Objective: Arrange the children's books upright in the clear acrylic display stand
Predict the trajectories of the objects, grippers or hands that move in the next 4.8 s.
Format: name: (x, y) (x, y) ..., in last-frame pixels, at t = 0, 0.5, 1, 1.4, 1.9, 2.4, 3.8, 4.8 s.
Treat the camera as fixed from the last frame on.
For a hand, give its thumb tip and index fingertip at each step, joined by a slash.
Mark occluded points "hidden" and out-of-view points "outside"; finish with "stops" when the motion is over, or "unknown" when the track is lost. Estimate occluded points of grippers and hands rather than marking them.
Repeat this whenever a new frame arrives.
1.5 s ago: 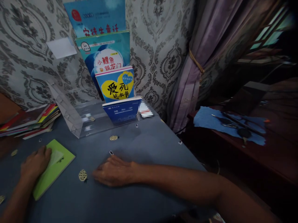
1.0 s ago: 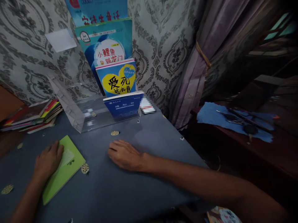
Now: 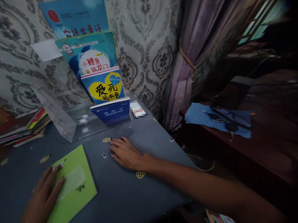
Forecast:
green children's book with girl on cover: (72, 183) (94, 174) (120, 154) (124, 151) stops
left hand: (61, 177)/(62, 165) (89, 168)/(85, 155) (117, 151)/(111, 141) (114, 144)/(114, 137) (109, 143)/(112, 135) (110, 142)/(112, 135) (121, 140)/(133, 134) (123, 141)/(134, 136)
right hand: (111, 155)/(110, 152) (110, 151)/(108, 146) (123, 139)/(121, 134) (125, 136)/(122, 133) (112, 145)/(107, 133) (127, 136)/(124, 127) (132, 127)/(125, 126) (138, 134)/(128, 132)

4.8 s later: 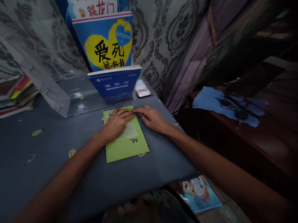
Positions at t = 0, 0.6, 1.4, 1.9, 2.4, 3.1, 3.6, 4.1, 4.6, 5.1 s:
green children's book with girl on cover: (124, 132) (124, 132) (123, 132) (123, 132) (124, 131) (123, 132) (123, 132) (123, 132) (124, 132) (122, 125)
left hand: (124, 120)/(135, 116) (126, 121)/(136, 119) (128, 125)/(138, 124) (128, 126)/(138, 126) (129, 128)/(138, 129) (131, 133)/(141, 134) (134, 138)/(143, 139) (136, 144)/(145, 144) (140, 157)/(146, 146) (139, 146)/(143, 137)
right hand: (140, 114)/(129, 111) (142, 116)/(128, 113) (144, 120)/(130, 117) (144, 122)/(131, 121) (146, 126)/(132, 123) (148, 130)/(134, 129) (150, 133)/(136, 134) (152, 140)/(138, 138) (150, 153)/(140, 145) (144, 142)/(137, 136)

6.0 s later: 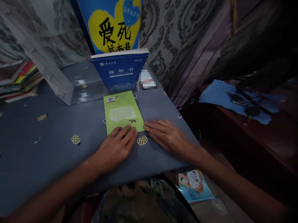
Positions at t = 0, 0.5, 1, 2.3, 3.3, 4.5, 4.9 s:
green children's book with girl on cover: (122, 112) (121, 114) (122, 114) (119, 124) (126, 124) (123, 125) (123, 125)
left hand: (127, 142)/(139, 134) (102, 152)/(116, 139) (103, 143)/(113, 136) (109, 116)/(107, 105) (111, 123)/(113, 115) (98, 118)/(104, 108) (105, 119)/(108, 112)
right hand: (150, 134)/(140, 129) (147, 137)/(137, 131) (117, 144)/(110, 141) (126, 108)/(127, 93) (124, 123)/(118, 122) (103, 125)/(95, 118) (120, 120)/(115, 114)

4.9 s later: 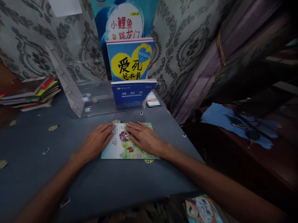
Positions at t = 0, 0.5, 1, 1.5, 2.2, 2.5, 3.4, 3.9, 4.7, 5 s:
green children's book with girl on cover: (130, 140) (131, 140) (131, 141) (130, 140) (129, 141) (138, 134) (136, 136) (130, 139) (129, 138) (128, 137)
left hand: (114, 134)/(115, 126) (128, 132)/(135, 128) (135, 131)/(147, 125) (136, 134)/(148, 128) (146, 161)/(153, 152) (119, 148)/(137, 146) (134, 135)/(136, 126) (134, 130)/(129, 128) (144, 130)/(138, 132) (146, 132)/(138, 133)
right hand: (128, 135)/(123, 129) (151, 132)/(143, 128) (157, 131)/(146, 126) (156, 132)/(146, 129) (153, 132)/(145, 128) (163, 145)/(155, 143) (137, 118)/(134, 113) (149, 110)/(144, 110) stops

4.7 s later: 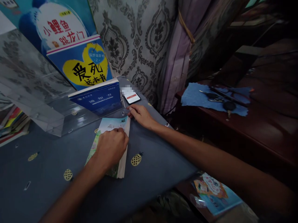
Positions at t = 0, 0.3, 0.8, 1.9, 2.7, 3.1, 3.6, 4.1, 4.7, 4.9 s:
green children's book with girl on cover: (110, 146) (110, 145) (110, 144) (112, 144) (116, 145) stops
left hand: (123, 133)/(120, 136) (127, 134)/(121, 136) (117, 174)/(123, 150) (104, 140)/(102, 129) (104, 138)/(103, 135) (98, 138)/(98, 141) (123, 127)/(123, 119) (122, 126)/(123, 118) (97, 134)/(91, 124) (96, 136)/(93, 130)
right hand: (128, 108)/(124, 111) (128, 108)/(124, 111) (126, 123)/(123, 121) (125, 168)/(120, 142) (126, 149)/(122, 131) (126, 141)/(121, 129) (132, 157)/(127, 151) (133, 161)/(127, 152) (125, 147)/(120, 136) (126, 146)/(120, 136)

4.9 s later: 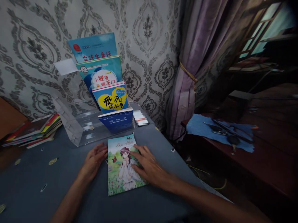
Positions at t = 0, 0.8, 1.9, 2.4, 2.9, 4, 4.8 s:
green children's book with girl on cover: (125, 163) (123, 156) (114, 114) (113, 108) (117, 118) stops
left hand: (109, 150)/(106, 144) (110, 149)/(112, 145) (103, 113)/(103, 108) (102, 110)/(102, 105) (103, 119)/(104, 119) (105, 120)/(105, 120) (106, 120)/(105, 120)
right hand: (134, 165)/(129, 154) (131, 148)/(133, 148) (125, 110)/(123, 109) (126, 106)/(122, 104) unknown

